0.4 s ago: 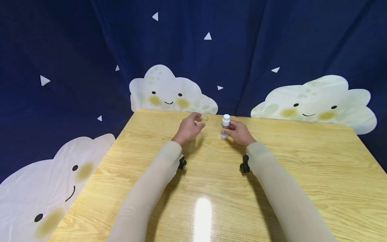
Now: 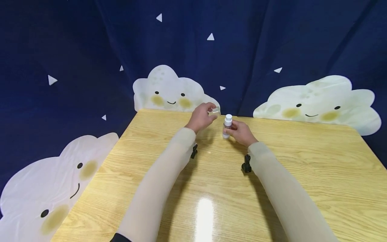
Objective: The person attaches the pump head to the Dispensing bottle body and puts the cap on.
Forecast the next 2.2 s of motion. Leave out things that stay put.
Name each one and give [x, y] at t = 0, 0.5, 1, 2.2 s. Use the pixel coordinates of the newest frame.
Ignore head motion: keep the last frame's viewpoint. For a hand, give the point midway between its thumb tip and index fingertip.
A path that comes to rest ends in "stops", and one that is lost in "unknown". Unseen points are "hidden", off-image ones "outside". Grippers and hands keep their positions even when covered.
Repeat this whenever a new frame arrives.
clear plastic cap: [215, 112] [220, 108] [225, 109] [229, 119]
left hand: [218, 112] [221, 106] [229, 106] [233, 116]

